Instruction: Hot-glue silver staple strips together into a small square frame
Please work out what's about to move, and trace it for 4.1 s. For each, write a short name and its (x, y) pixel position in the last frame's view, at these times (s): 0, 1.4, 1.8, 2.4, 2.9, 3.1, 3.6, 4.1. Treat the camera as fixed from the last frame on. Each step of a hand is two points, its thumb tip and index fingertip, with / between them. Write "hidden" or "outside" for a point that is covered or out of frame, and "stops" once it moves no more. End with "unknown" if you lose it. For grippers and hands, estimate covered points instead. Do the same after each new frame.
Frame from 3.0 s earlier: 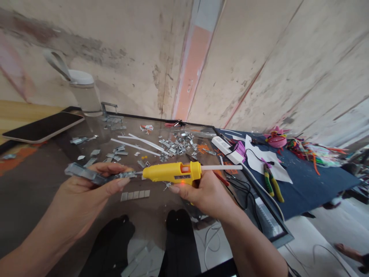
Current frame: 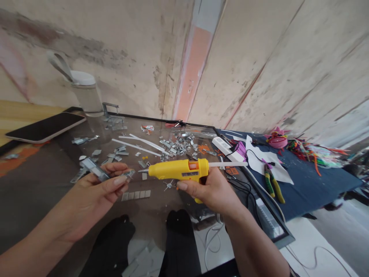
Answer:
yellow hot glue gun: (182, 169) (170, 170) (170, 170) (187, 151) (194, 148) (197, 145) (197, 146) (176, 154)
L-shaped silver strip frame piece: (103, 175) (118, 188) (119, 187) (113, 182) (114, 182) (116, 183) (117, 185) (135, 205)
left hand: (126, 178)/(121, 167) (140, 194)/(136, 178) (141, 194)/(137, 177) (134, 184)/(131, 170) (135, 184)/(132, 172) (136, 187)/(132, 174) (138, 193)/(135, 176) (149, 220)/(158, 184)
right hand: (172, 188)/(175, 178) (151, 193)/(157, 187) (150, 193)/(158, 187) (181, 163)/(180, 156) (186, 157)/(186, 155) (187, 157)/(188, 154) (187, 157)/(188, 154) (164, 170)/(170, 166)

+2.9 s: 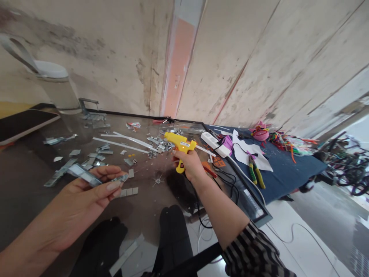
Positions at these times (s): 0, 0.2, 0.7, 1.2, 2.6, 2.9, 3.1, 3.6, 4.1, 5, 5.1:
yellow hot glue gun: (181, 143) (184, 140) (184, 141) (162, 150) (171, 143) (182, 138) (181, 134) (175, 133) (179, 135) (174, 139) (174, 140)
L-shaped silver strip frame piece: (95, 181) (97, 182) (99, 184) (119, 202) (103, 184) stops
left hand: (119, 182)/(115, 170) (120, 185)/(115, 172) (122, 190)/(118, 174) (135, 215)/(144, 180) (122, 192)/(128, 160) (120, 196)/(129, 163) stops
right hand: (173, 152)/(174, 150) (174, 152)/(175, 149) (174, 152)/(175, 149) (150, 166)/(156, 161) (163, 152)/(166, 144) (175, 146)/(181, 138) (174, 143)/(181, 133) (175, 141)/(177, 130) (179, 142)/(181, 131) (175, 145)/(176, 134) (175, 147)/(176, 136)

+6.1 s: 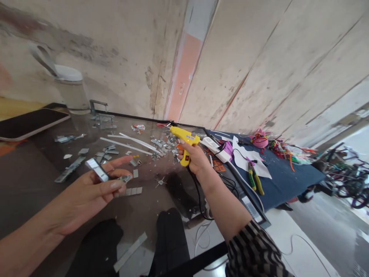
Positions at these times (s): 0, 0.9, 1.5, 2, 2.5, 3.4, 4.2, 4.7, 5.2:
yellow hot glue gun: (186, 137) (162, 165) (160, 167) (160, 166) (165, 163) (165, 167) (156, 176) (151, 178) (146, 182)
L-shaped silver strip frame piece: (103, 175) (95, 172) (97, 172) (92, 176) (96, 174) (81, 162) (82, 161) (64, 151) (59, 149)
left hand: (123, 181)/(126, 158) (112, 178)/(104, 168) (111, 177)/(109, 165) (113, 179)/(108, 168) (122, 179)/(118, 166) (102, 170)/(103, 159) (100, 173)/(100, 161) (84, 158)/(83, 147) (82, 155)/(80, 145)
right hand: (178, 141)/(178, 144) (159, 180)/(153, 181) (157, 181)/(151, 181) (157, 180)/(151, 181) (161, 174)/(155, 174) (163, 185)/(160, 179) (155, 188)/(154, 187) (148, 189)/(151, 189) (144, 192)/(144, 189)

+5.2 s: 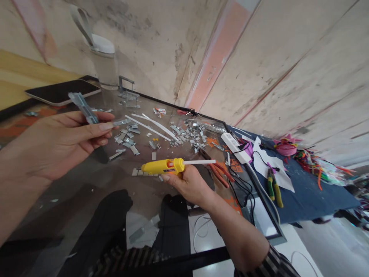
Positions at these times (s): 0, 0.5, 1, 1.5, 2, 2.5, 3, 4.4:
yellow hot glue gun: (165, 166) (163, 168) (163, 168) (162, 168) (162, 168) (188, 150) (182, 157) (184, 156)
L-shaped silver strip frame piece: (91, 117) (106, 126) (108, 128) (109, 129) (111, 130) (118, 140) (126, 147) (124, 147)
left hand: (110, 127)/(109, 117) (124, 137)/(125, 128) (127, 139)/(126, 131) (128, 140)/(128, 132) (129, 140)/(128, 132) (137, 151)/(133, 140) (142, 157)/(138, 147) (139, 155)/(135, 146)
right hand: (162, 176)/(161, 173) (160, 177)/(159, 175) (160, 176)/(159, 175) (160, 176)/(160, 177) (159, 176)/(161, 178) (189, 154)/(183, 166) (179, 166)/(177, 154) (183, 164)/(181, 163)

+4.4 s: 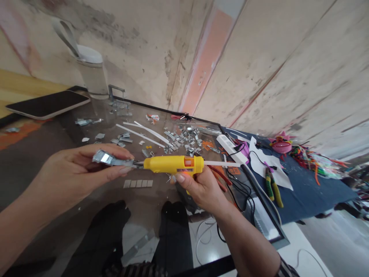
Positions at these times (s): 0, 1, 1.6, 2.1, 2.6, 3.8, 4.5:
L-shaped silver strip frame piece: (111, 160) (118, 164) (121, 166) (120, 166) (120, 166) (120, 166) (114, 164)
left hand: (129, 167)/(125, 158) (129, 165)/(125, 154) (132, 168)/(131, 157) (132, 169)/(133, 158) (131, 169)/(130, 158) (133, 168)/(131, 156) (129, 166)/(129, 155)
right hand: (175, 174)/(174, 172) (172, 177)/(170, 166) (171, 181)/(167, 163) (168, 184)/(167, 164) (170, 181)/(168, 162) (172, 180)/(168, 167) (178, 178)/(173, 166)

